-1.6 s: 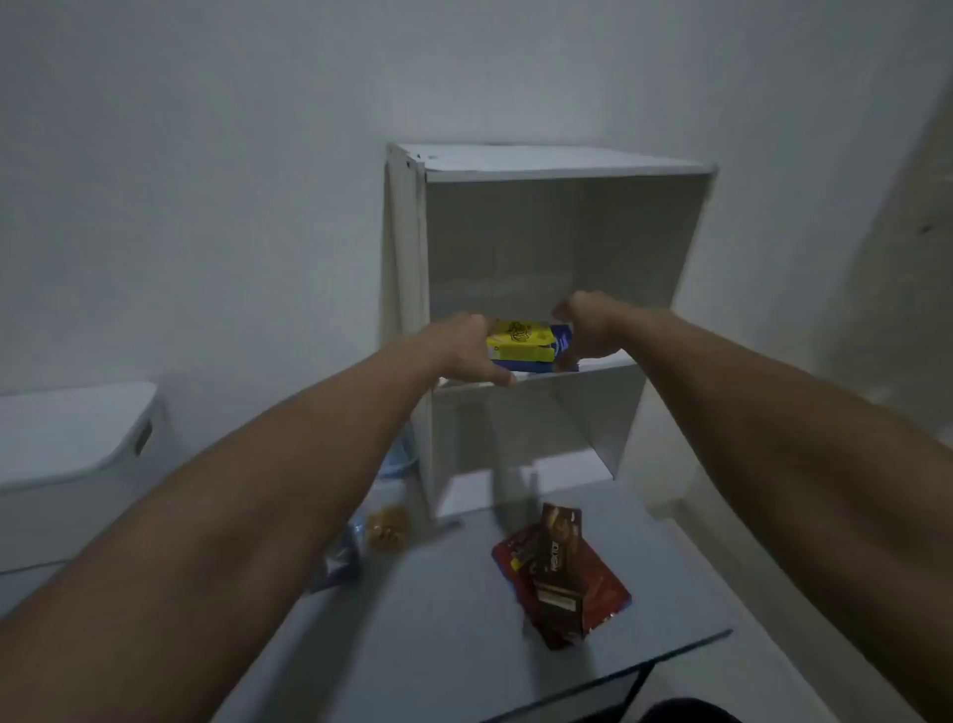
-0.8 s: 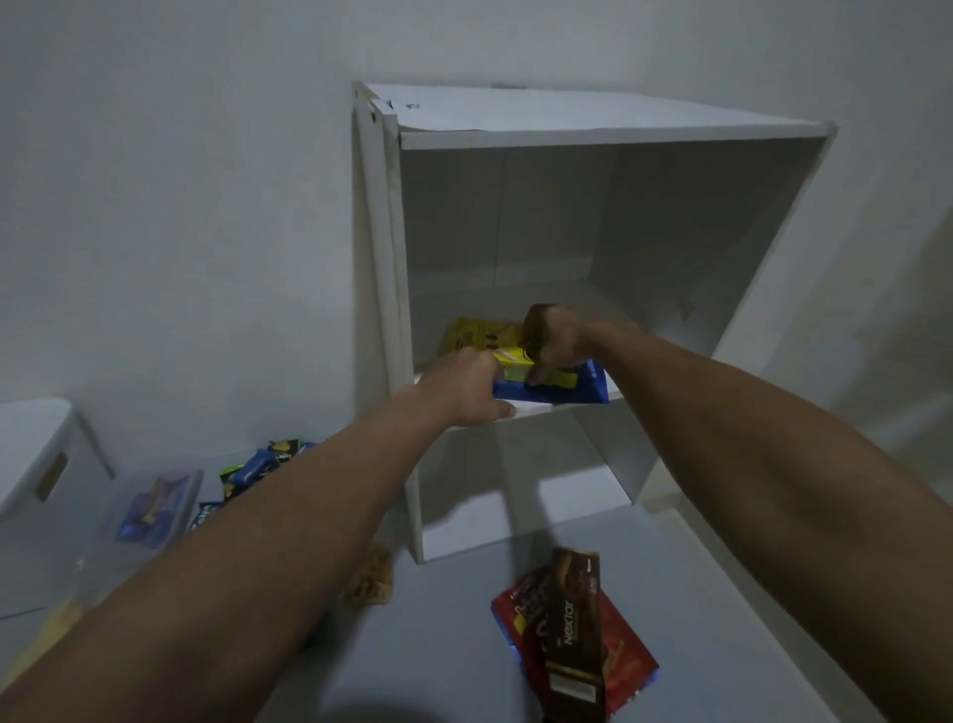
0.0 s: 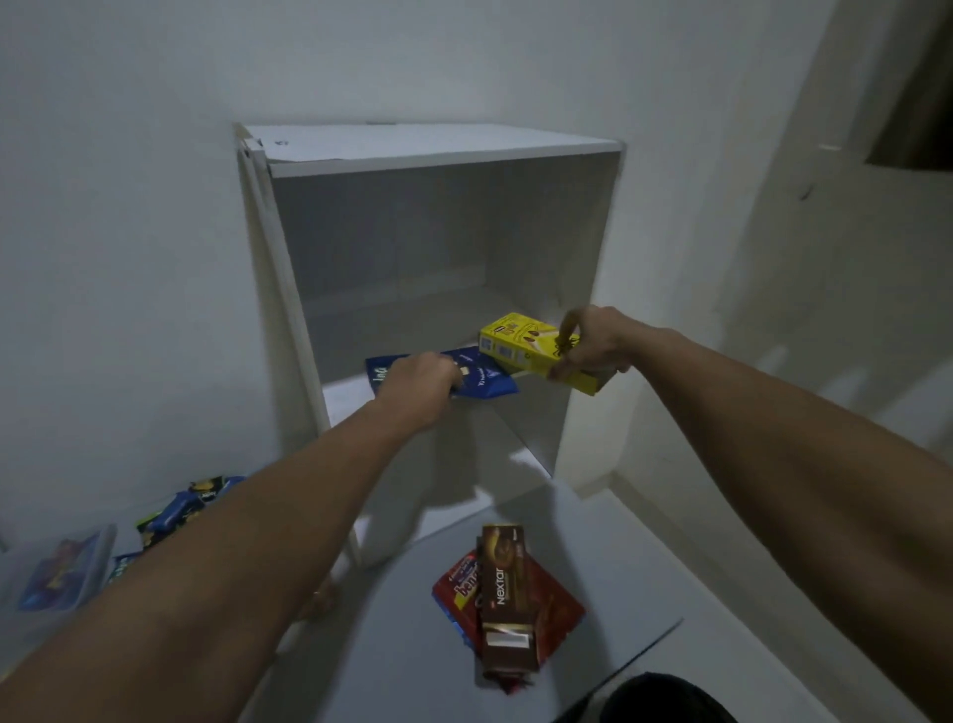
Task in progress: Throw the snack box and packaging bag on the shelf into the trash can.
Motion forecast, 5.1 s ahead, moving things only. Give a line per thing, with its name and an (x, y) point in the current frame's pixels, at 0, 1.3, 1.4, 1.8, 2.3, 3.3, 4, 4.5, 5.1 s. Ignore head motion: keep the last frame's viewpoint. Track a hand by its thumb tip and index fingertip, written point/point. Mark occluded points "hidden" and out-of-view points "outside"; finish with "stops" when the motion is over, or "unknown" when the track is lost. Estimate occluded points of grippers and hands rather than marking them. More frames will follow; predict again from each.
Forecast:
yellow snack box: (539, 350) outside outside outside outside hidden hidden hidden hidden
blue packaging bag: (451, 370) (693, 686) (698, 705) (655, 722) outside stops
brown Nextar snack box: (505, 599) (505, 599) (505, 599) (505, 599) (505, 599) (505, 599) (510, 581) (552, 571) (778, 632)
red packaging bag: (545, 605) (545, 605) (545, 605) (545, 605) (545, 605) (545, 605) (485, 607) (507, 590) (691, 616)
left hand: (446, 386)/(455, 386) (772, 692)/(769, 687) (767, 704)/(763, 700) outside outside (554, 567)/(557, 564) (463, 603)/(453, 611) (488, 575)/(483, 543) (703, 618)/(715, 563)
right hand: (547, 375)/(560, 341) outside outside outside outside (639, 601)/(652, 578) (483, 614)/(521, 558) (531, 599)/(566, 540) (775, 668)/(804, 604)

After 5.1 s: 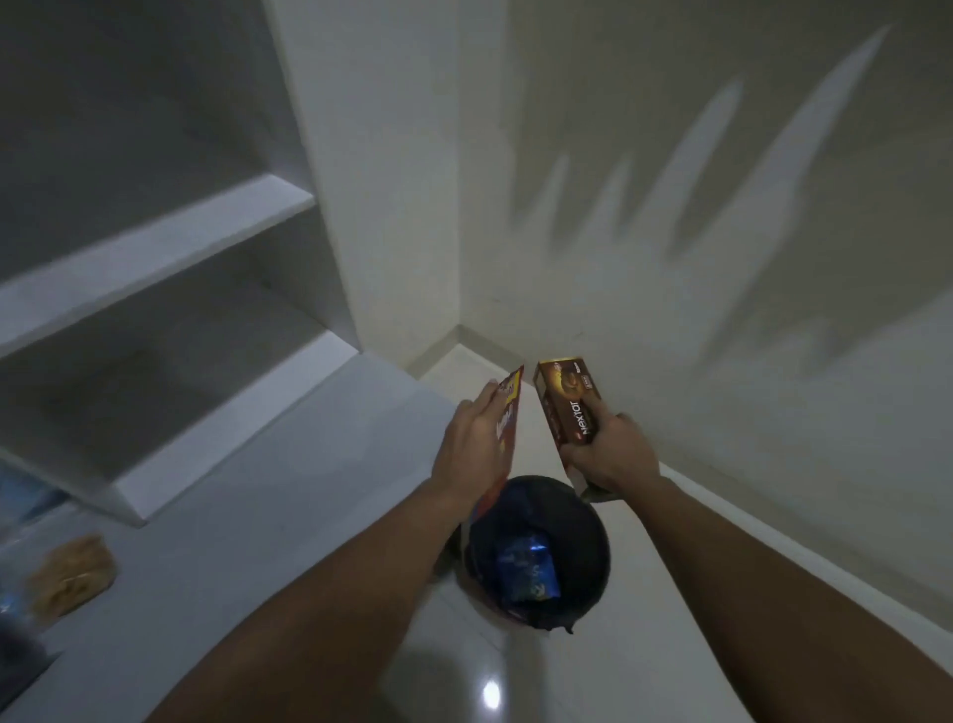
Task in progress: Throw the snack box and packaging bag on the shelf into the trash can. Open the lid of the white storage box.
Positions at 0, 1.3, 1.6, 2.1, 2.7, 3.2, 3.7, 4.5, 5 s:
brown Nextar snack box: (573, 417) (545, 563) (545, 563) (545, 563) hidden hidden hidden hidden hidden
red packaging bag: (505, 432) (516, 567) (516, 567) (516, 567) hidden hidden hidden hidden hidden
left hand: (496, 433)/(500, 382) (549, 511)/(543, 497) (549, 480)/(525, 445) (288, 537)/(246, 487) outside outside unknown
right hand: (559, 449)/(579, 388) (596, 513)/(606, 492) (579, 466)/(581, 423) (340, 490)/(343, 415) outside outside outside outside outside

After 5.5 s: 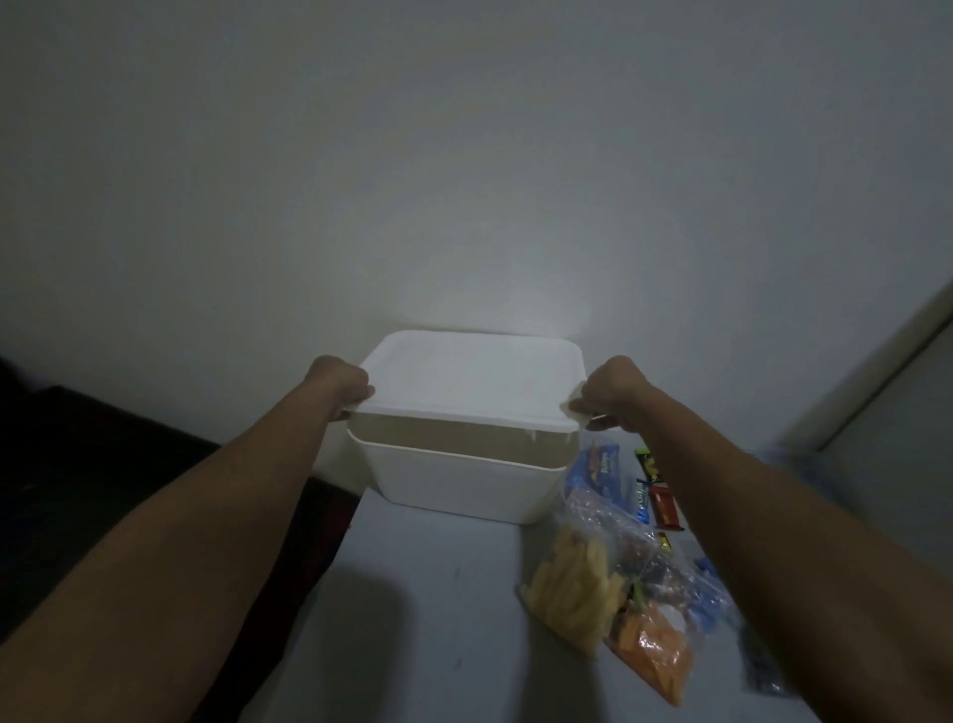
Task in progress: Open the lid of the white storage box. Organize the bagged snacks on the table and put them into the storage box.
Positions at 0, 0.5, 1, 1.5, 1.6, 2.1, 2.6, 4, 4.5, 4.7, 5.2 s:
white storage box lid: (471, 379) (462, 350) (419, 408) (379, 588) (370, 639) outside (370, 706) (424, 688) stops
clear bag of yellow chips: (576, 581) (576, 581) (576, 581) (576, 581) (576, 581) (576, 581) (576, 581) (589, 598) (585, 593) (580, 596) (580, 588)
left hand: (373, 391)/(360, 388) (351, 387)/(337, 384) (285, 429)/(277, 423) (215, 671)/(213, 689) outside outside outside (631, 568)/(605, 556) (619, 500)/(610, 533) (596, 523)/(597, 539) (577, 553)/(572, 562)
right hand: (566, 406)/(579, 402) (568, 397)/(580, 386) (543, 471)/(554, 400) (539, 597)/(526, 493) (530, 623)/(507, 523) (499, 628)/(492, 594) (486, 616)/(478, 572) (650, 545)/(652, 543) (654, 552)/(642, 545) (639, 556)/(632, 554) (626, 528)/(626, 531)

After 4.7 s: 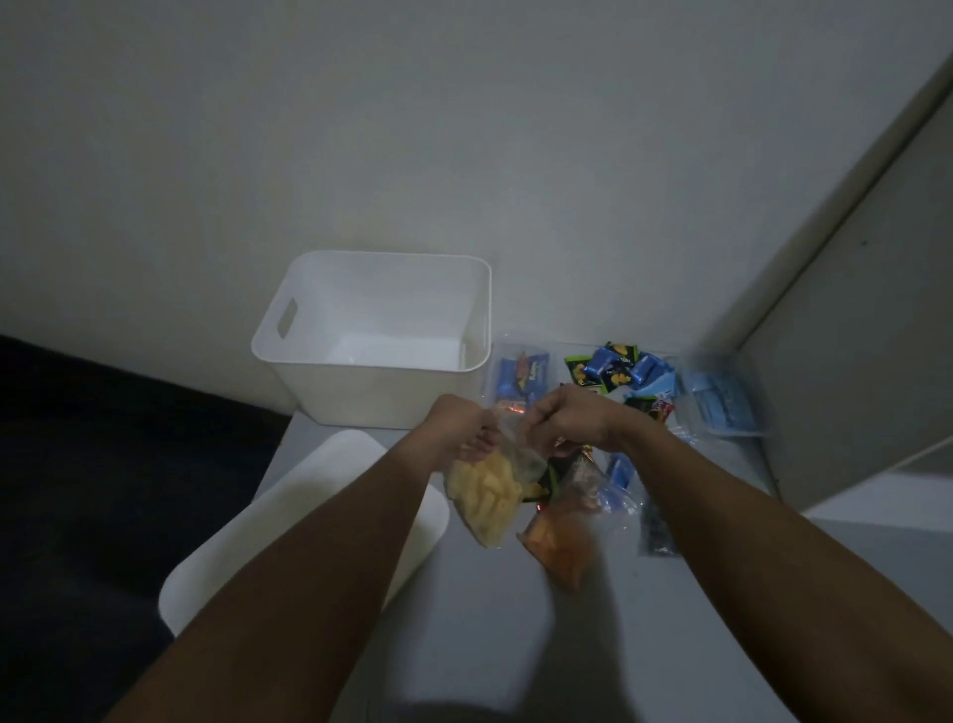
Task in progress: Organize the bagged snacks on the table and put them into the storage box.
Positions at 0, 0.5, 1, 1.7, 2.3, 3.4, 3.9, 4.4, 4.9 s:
clear bag of yellow chips: (487, 486) (482, 480) (486, 466) (492, 466) (493, 463) (490, 446) (488, 446) (484, 448) (476, 443)
left hand: (498, 419)/(499, 434) (474, 445)/(470, 454) (469, 438)/(459, 449) (464, 411)/(463, 399) (456, 403)/(468, 404) (487, 405)/(483, 395) (485, 402)/(481, 395) (480, 401)/(476, 389) (484, 405)/(475, 397)
right hand: (534, 445)/(528, 443) (524, 421)/(525, 424) (509, 416)/(509, 417) (514, 415)/(512, 414) (526, 422)/(521, 419) (514, 405)/(512, 407) (507, 403)/(507, 406) (495, 404)/(500, 401) (510, 411)/(514, 401)

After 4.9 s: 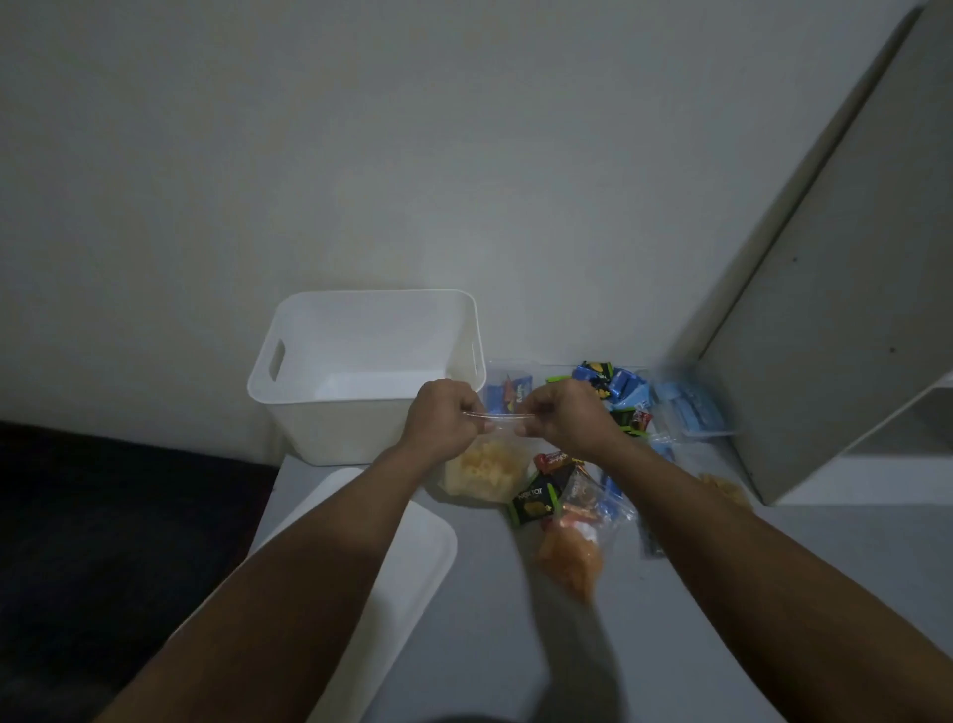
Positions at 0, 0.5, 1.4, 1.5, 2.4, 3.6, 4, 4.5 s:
clear bag of yellow chips: (487, 464) (483, 462) (499, 465) (497, 477) (479, 486) (455, 460) stops
clear bag of orange chips: (573, 549) (573, 549) (573, 549) (573, 549) (573, 549) (573, 549) (560, 568) (564, 547)
left hand: (492, 426)/(482, 420) (468, 424)/(460, 415) (484, 420)/(479, 439) (481, 432)/(483, 443) (459, 438)/(472, 450) (544, 470)/(544, 477) (560, 493)/(562, 498) (575, 483)/(567, 516)
right hand: (517, 429)/(519, 419) (528, 433)/(531, 425) (527, 445)/(530, 441) (526, 453)/(528, 449) (509, 435)/(508, 441) (618, 499)/(618, 497) (612, 500)/(605, 501) (603, 518)/(591, 511)

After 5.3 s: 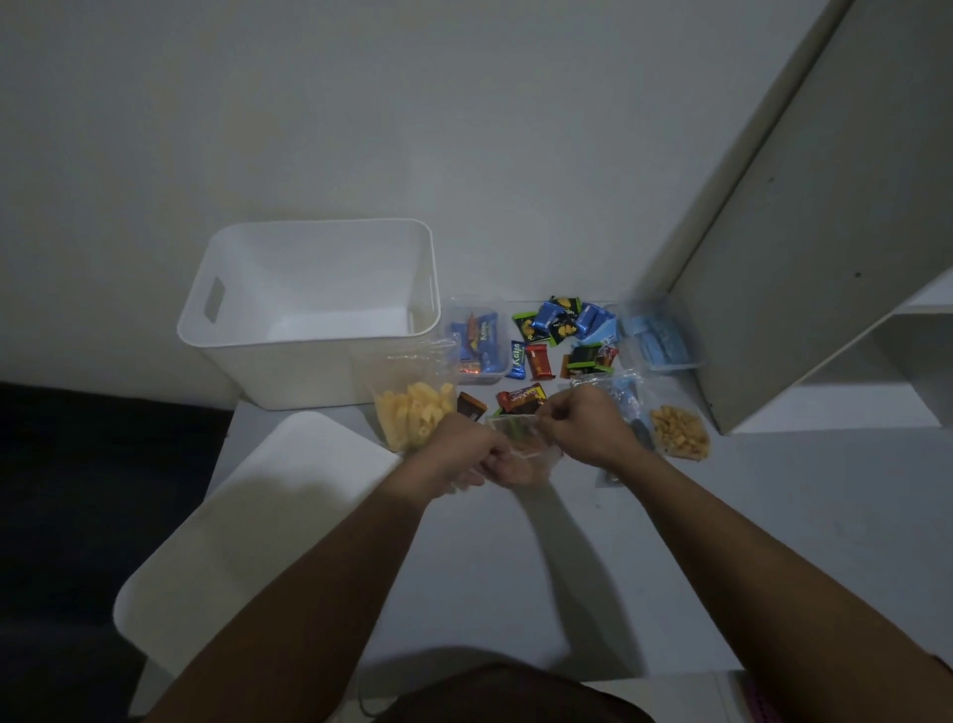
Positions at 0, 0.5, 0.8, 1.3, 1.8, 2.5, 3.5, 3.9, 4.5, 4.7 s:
clear bag of orange chips: (518, 458) (511, 417) (513, 411) (511, 408) (513, 394) (514, 391) (516, 386) (525, 371) (523, 376) (520, 377)
left hand: (515, 445)/(506, 455) (492, 381)/(491, 374) (494, 367)/(494, 363) (517, 360)/(517, 357) (508, 355)/(515, 347) (515, 356)/(519, 346) (498, 344)/(497, 338) (516, 327)/(490, 339) (516, 348)/(521, 352) (516, 356)/(518, 360)
right hand: (541, 420)/(536, 431) (533, 379)/(540, 392) (539, 375)/(537, 374) (534, 365)/(534, 365) (554, 357)/(547, 355) (555, 357)/(553, 347) (568, 356)/(559, 351) (560, 349)/(555, 337) (548, 348)/(544, 353) (552, 347)/(548, 362)

